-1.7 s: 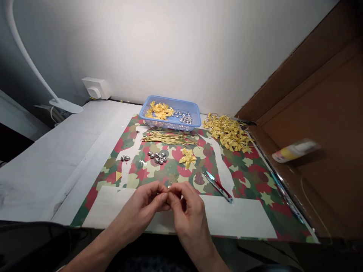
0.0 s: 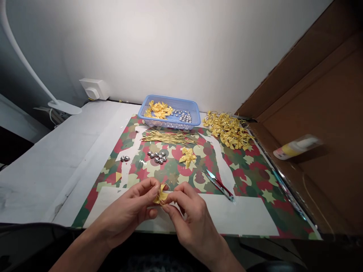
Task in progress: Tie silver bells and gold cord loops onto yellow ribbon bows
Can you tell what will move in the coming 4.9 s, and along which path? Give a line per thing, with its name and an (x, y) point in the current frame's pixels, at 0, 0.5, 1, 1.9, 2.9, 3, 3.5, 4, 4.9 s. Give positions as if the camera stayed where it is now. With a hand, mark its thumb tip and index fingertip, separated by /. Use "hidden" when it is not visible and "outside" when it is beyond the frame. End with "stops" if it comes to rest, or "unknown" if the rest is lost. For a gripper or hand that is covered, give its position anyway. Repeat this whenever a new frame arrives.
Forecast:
yellow ribbon bow with bell and gold loop: (162, 195) (161, 194) (162, 201) (160, 201) (166, 201) (164, 200) (161, 192) (162, 200) (163, 194)
red-handled thread snips: (220, 185) (220, 185) (220, 185) (220, 185) (220, 185) (220, 185) (220, 185) (220, 185) (235, 186)
needle with yellow thread: hidden hidden hidden (184, 201) (186, 200) (185, 201) (186, 203) (183, 193) (178, 177)
left hand: (162, 183)/(157, 193) (162, 184)/(159, 192) (166, 186)/(162, 200) (157, 184)/(163, 192) (166, 197)/(162, 206) (164, 193)/(157, 204) (169, 191)/(157, 194) (170, 200)/(166, 202) (170, 196)/(170, 194)
right hand: (170, 203)/(163, 206) (169, 198)/(166, 207) (177, 201)/(168, 209) (191, 198)/(190, 211) (199, 198)/(193, 208) (198, 198)/(192, 208) (199, 202)/(194, 213) (218, 195)/(211, 202) (234, 186)/(228, 185)

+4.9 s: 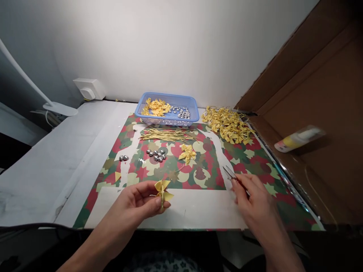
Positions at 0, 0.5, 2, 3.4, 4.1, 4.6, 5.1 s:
yellow ribbon bow with bell and gold loop: (163, 192) (168, 204) (173, 190) (265, 159) (261, 138) hidden hidden
red-handled thread snips: (236, 181) (181, 206) (211, 184) stops
left hand: (169, 193)/(170, 191) (169, 203)/(170, 196) (158, 185)/(162, 176) (193, 184)/(192, 180) unknown
right hand: (234, 181)/(229, 180) (191, 213)/(182, 216) (191, 200)/(178, 198) (260, 138)/(260, 135) (261, 118)/(263, 119) unknown

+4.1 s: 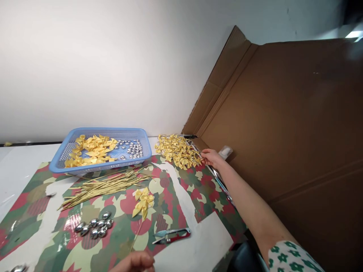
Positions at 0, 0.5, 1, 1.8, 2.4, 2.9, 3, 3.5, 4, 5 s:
red-handled thread snips: (172, 236) (172, 236) (172, 236) (172, 236) (171, 237) (190, 219) stops
needle with yellow thread: (135, 239) (135, 239) (135, 239) (134, 252) (169, 268) (177, 235) (170, 242) (134, 267) (141, 248) (147, 260)

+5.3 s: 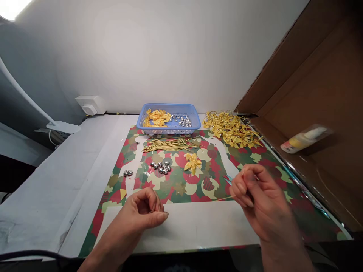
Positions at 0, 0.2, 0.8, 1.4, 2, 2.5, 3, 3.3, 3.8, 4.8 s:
yellow ribbon bow: (192, 165) (192, 165) (192, 165) (192, 166) (178, 204) (186, 216) (190, 220) (192, 222) (192, 224) (193, 226)
needle with yellow thread: (218, 199) (224, 199) (225, 200) hidden hidden hidden hidden (204, 200) hidden hidden
left hand: (168, 212)/(150, 212) (169, 220)/(152, 216) (168, 197)/(161, 201) (158, 188)/(155, 192) (177, 204)/(173, 190) (184, 215)/(183, 208) (187, 212)/(189, 213) (189, 215)/(191, 217) (189, 217)/(191, 218) (194, 219)/(196, 221)
right hand: (245, 170)/(243, 178) (249, 167)/(249, 174) (256, 166)/(258, 169) (193, 172)/(195, 173) (191, 213)/(183, 217) (192, 210)/(186, 216) (197, 214)/(187, 218) (195, 217)/(187, 223) (196, 219)/(187, 225) (197, 215)/(195, 211)

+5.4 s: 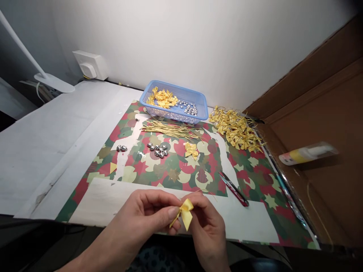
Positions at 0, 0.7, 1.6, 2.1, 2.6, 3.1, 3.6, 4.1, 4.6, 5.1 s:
yellow ribbon bow: (185, 212) (183, 210) (181, 207) (171, 185) (169, 185) (166, 183) stops
small silver bell: hidden hidden hidden hidden hidden hidden (167, 185) (171, 200) (172, 203) (172, 209)
needle with yellow thread: hidden hidden (190, 194) (182, 203) (174, 212) (180, 205) (178, 201) (176, 206) (179, 208) (178, 210)
left hand: (186, 206)/(190, 202) (183, 205)/(185, 207) (178, 203)/(183, 204) (164, 184)/(168, 183) (160, 181)/(167, 184) (156, 154)/(162, 153) (166, 178)/(172, 181) (173, 195)/(175, 206) (172, 203)/(176, 212) (175, 199)/(180, 216)
right hand: (183, 207)/(183, 209) (190, 208)/(183, 208) (195, 204)/(188, 200) unknown

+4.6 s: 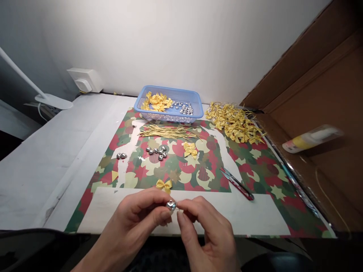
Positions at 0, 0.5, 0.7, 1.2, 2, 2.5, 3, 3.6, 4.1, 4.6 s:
yellow ribbon bow: (164, 186) (164, 186) (164, 186) (164, 186) (164, 186) (165, 186) (170, 193) (182, 193) (185, 200) (187, 208)
small silver bell: (171, 205) (171, 210) (169, 207) (168, 203) (171, 203) (165, 198) (166, 194) (180, 188) (184, 188) (181, 209)
needle with yellow thread: (178, 209) (176, 211) (173, 204) (172, 208) (175, 200) (199, 204) (240, 212) hidden hidden hidden
left hand: (171, 205)/(175, 213) (174, 201)/(180, 217) (171, 198)/(175, 206) (170, 200)/(169, 195) (162, 205)/(169, 185) (160, 198)/(172, 189) (164, 194)/(169, 192) (172, 191)/(183, 193) (171, 198)/(183, 194) (183, 210)/(187, 208)
right hand: (184, 209)/(172, 210) (181, 213)/(168, 209) (181, 213)/(168, 206) (183, 215)/(172, 214) (180, 204)/(172, 202) (216, 192)/(206, 198) (254, 208)/(255, 205) (221, 186)/(217, 183) (192, 194)/(188, 207) (193, 200)/(189, 217)

